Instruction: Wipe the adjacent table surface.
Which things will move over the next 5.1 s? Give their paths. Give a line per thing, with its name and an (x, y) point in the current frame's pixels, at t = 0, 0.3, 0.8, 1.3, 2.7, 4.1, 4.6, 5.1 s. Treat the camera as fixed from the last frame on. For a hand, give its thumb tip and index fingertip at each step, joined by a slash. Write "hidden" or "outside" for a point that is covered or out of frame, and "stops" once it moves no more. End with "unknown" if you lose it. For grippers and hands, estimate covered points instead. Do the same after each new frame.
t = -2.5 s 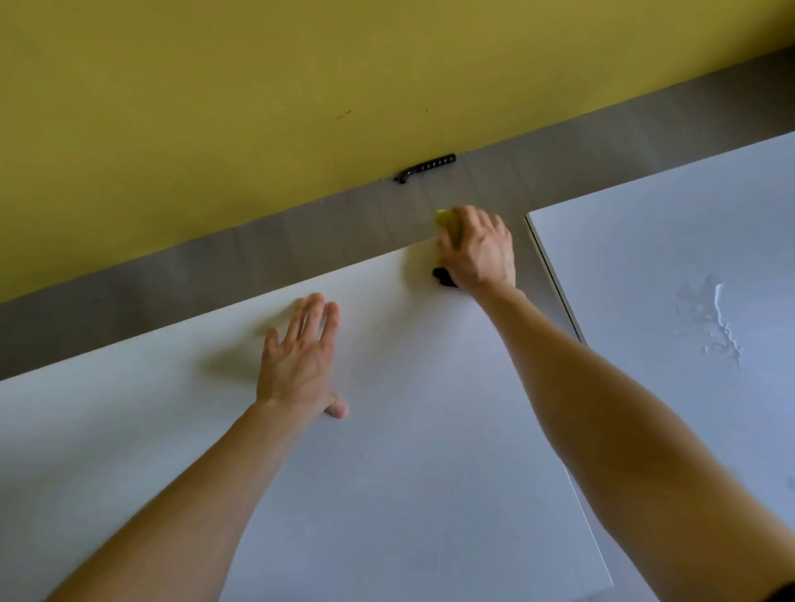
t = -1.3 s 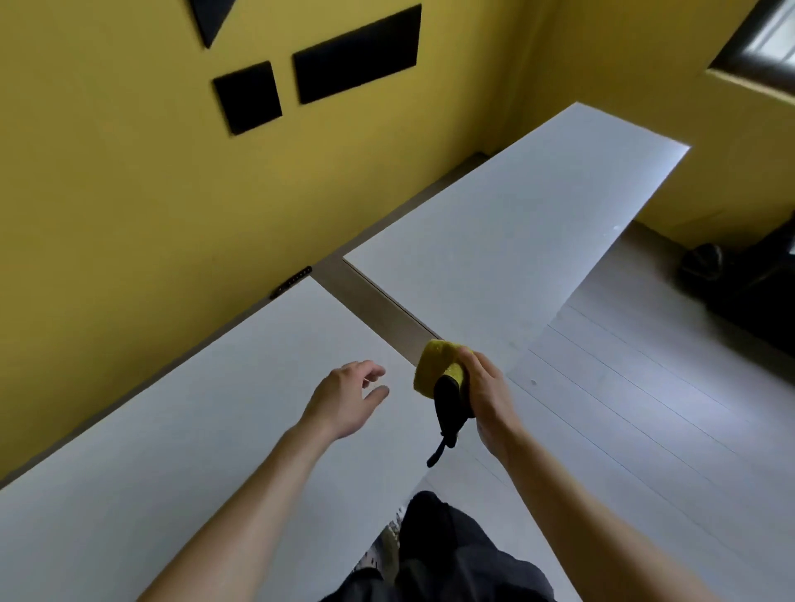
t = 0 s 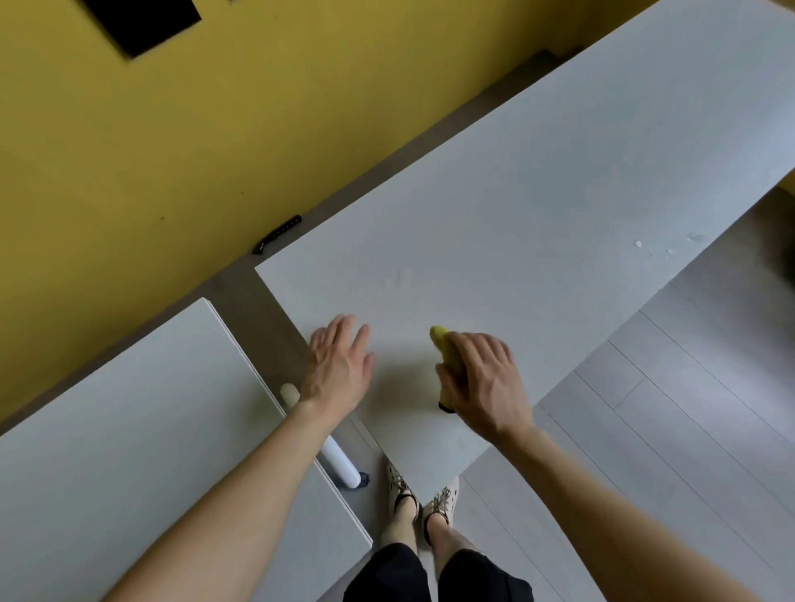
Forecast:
yellow cleaning cloth with black trim: (452, 365) (450, 373) (441, 228) (415, 276) (369, 238) (304, 306) (284, 288) (286, 284)
left hand: (370, 353)/(362, 332) (332, 293)/(319, 272) (325, 293)/(316, 271) (323, 293)/(316, 271) (322, 323)/(272, 266) (262, 384)/(214, 363) (253, 383)/(214, 361) (254, 382)/(213, 362)
right hand: (444, 365)/(449, 337) (423, 391)/(422, 349) (418, 238)/(430, 201) (397, 281)/(396, 242) (345, 254)/(351, 210) (291, 325)/(278, 281) (268, 306)/(258, 263) (265, 304)/(256, 260)

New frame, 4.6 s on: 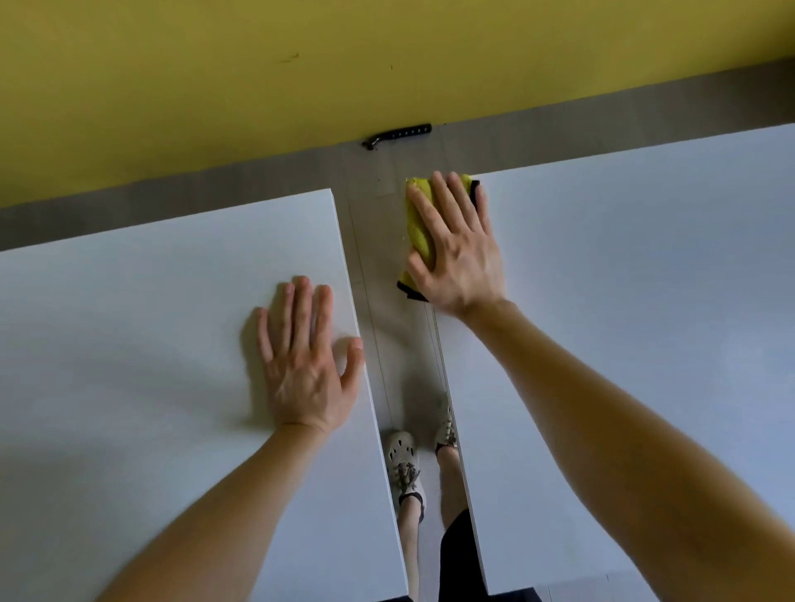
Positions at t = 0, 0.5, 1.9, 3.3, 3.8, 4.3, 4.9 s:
yellow cleaning cloth with black trim: (439, 235) (439, 230) (496, 498) (625, 280) (568, 267) (545, 210) (575, 254)
left hand: (348, 333)/(315, 285) (349, 333)/(315, 286) (456, 434)/(475, 359) (444, 320)/(450, 199) stops
right hand: (409, 248)/(421, 185) (404, 243)/(419, 178) (453, 526)/(474, 457) (586, 293)/(609, 230) (541, 287)/(547, 221) (528, 237)/(525, 175) (558, 280)/(553, 216)

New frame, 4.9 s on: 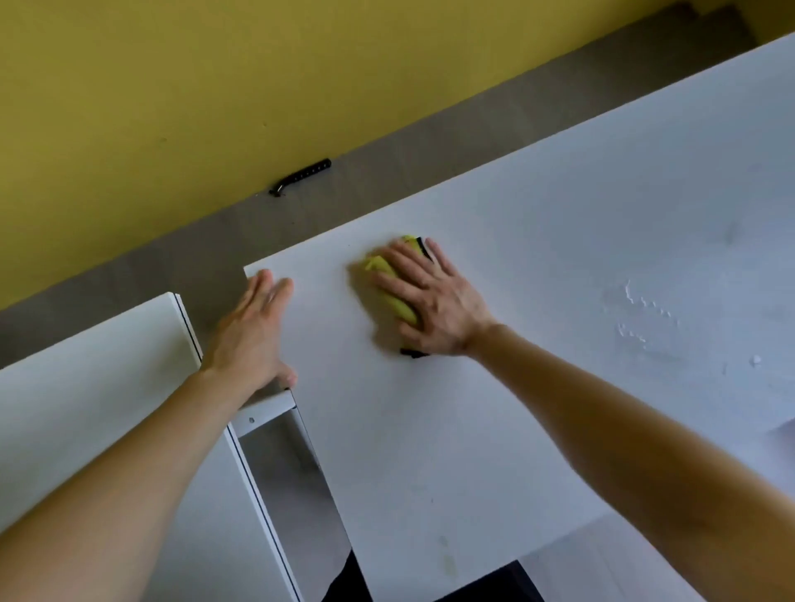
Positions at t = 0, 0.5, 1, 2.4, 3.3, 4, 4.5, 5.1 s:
yellow cleaning cloth with black trim: (405, 293) (411, 394) (482, 450) (610, 430) (663, 252) (594, 265) (629, 176) (631, 154)
left hand: (306, 379)/(283, 269) (367, 426)/(358, 313) (442, 462)/(446, 339) (541, 411)/(527, 292) (545, 405)/(538, 289) (491, 339)/(455, 229) (493, 334)/(460, 221) (491, 334)/(455, 220)
right hand: (395, 320)/(378, 263) (395, 426)/(386, 368) (451, 473)/(466, 415) (595, 469)/(589, 404) (631, 272)/(644, 208) (556, 292)/(566, 235) (587, 203)/(603, 153) (594, 177)/(607, 134)

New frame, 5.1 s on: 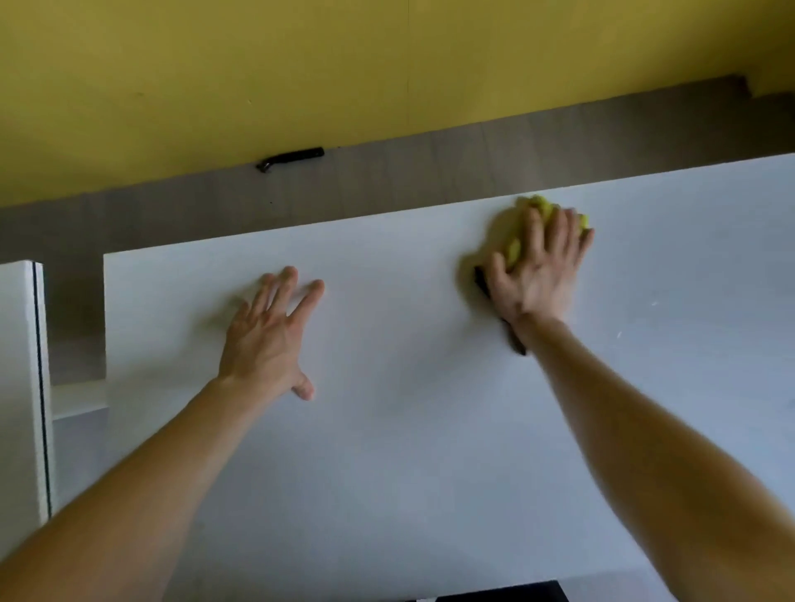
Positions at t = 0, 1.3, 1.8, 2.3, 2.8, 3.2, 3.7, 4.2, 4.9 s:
yellow cleaning cloth with black trim: (537, 247) (597, 240) (708, 246) (721, 214) (725, 271) (564, 322) (531, 383) (488, 441) (617, 501)
left hand: (324, 394)/(318, 269) (427, 306)/(419, 274) (490, 311)/(487, 275) (485, 309)/(485, 275) (491, 311)/(493, 273) (493, 310)/(502, 276) (491, 307)/(507, 278) (494, 309)/(506, 278) (622, 460)/(681, 352)
right hand: (491, 260)/(523, 218) (554, 250)/(578, 205) (660, 241)/(699, 205) (682, 214)/(713, 176) (685, 274)/(719, 235) (533, 339)/(551, 287) (502, 397)/(526, 344) (451, 461)/(480, 404) (580, 512)/(615, 462)

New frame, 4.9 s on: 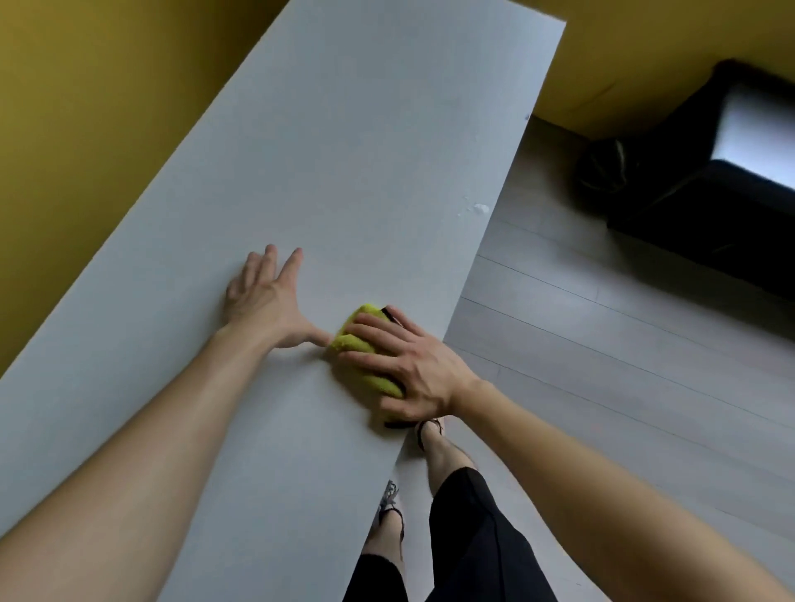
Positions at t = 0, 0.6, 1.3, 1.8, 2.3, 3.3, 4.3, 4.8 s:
yellow cleaning cloth with black trim: (378, 357) (376, 303) (388, 258) (334, 276) (302, 197) (291, 95) (248, 110) (307, 201)
left hand: (342, 335)/(292, 239) (356, 307)/(309, 205) (345, 300)/(301, 203) (282, 275)/(184, 202) (281, 272)/(184, 199) (245, 270)/(135, 218) (244, 268)/(127, 222) (244, 273)/(153, 227)
right hand: (372, 391)/(346, 340) (371, 341)/(347, 291) (401, 284)/(360, 252) (355, 311)/(302, 280) (294, 227)/(270, 181) (273, 123)/(269, 82) (252, 140)/(219, 108) (291, 215)/(273, 200)

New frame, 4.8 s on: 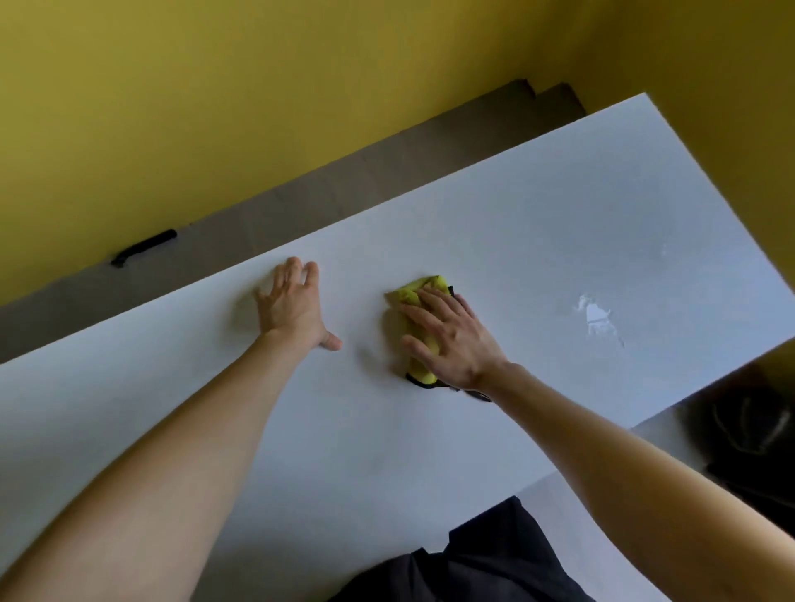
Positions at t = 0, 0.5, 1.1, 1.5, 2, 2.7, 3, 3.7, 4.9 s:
yellow cleaning cloth with black trim: (430, 333) (443, 344) (556, 312) (559, 387) (566, 392) (609, 355) (685, 321) (603, 343) (542, 289)
left hand: (342, 345)/(309, 263) (436, 324)/(414, 294) (548, 336)/(546, 307) (515, 406)/(508, 372) (508, 338)/(501, 309) (507, 340)/(505, 309) (506, 340)/(505, 309) (503, 341)/(503, 310) (479, 331)/(416, 243)
right hand: (407, 340)/(406, 306) (453, 323)/(463, 290) (572, 325)/(572, 296) (590, 424)/(578, 398) (541, 407)/(545, 358) (594, 365)/(585, 325) (652, 313)/(678, 279) (584, 349)/(595, 306) (505, 297)/(524, 244)

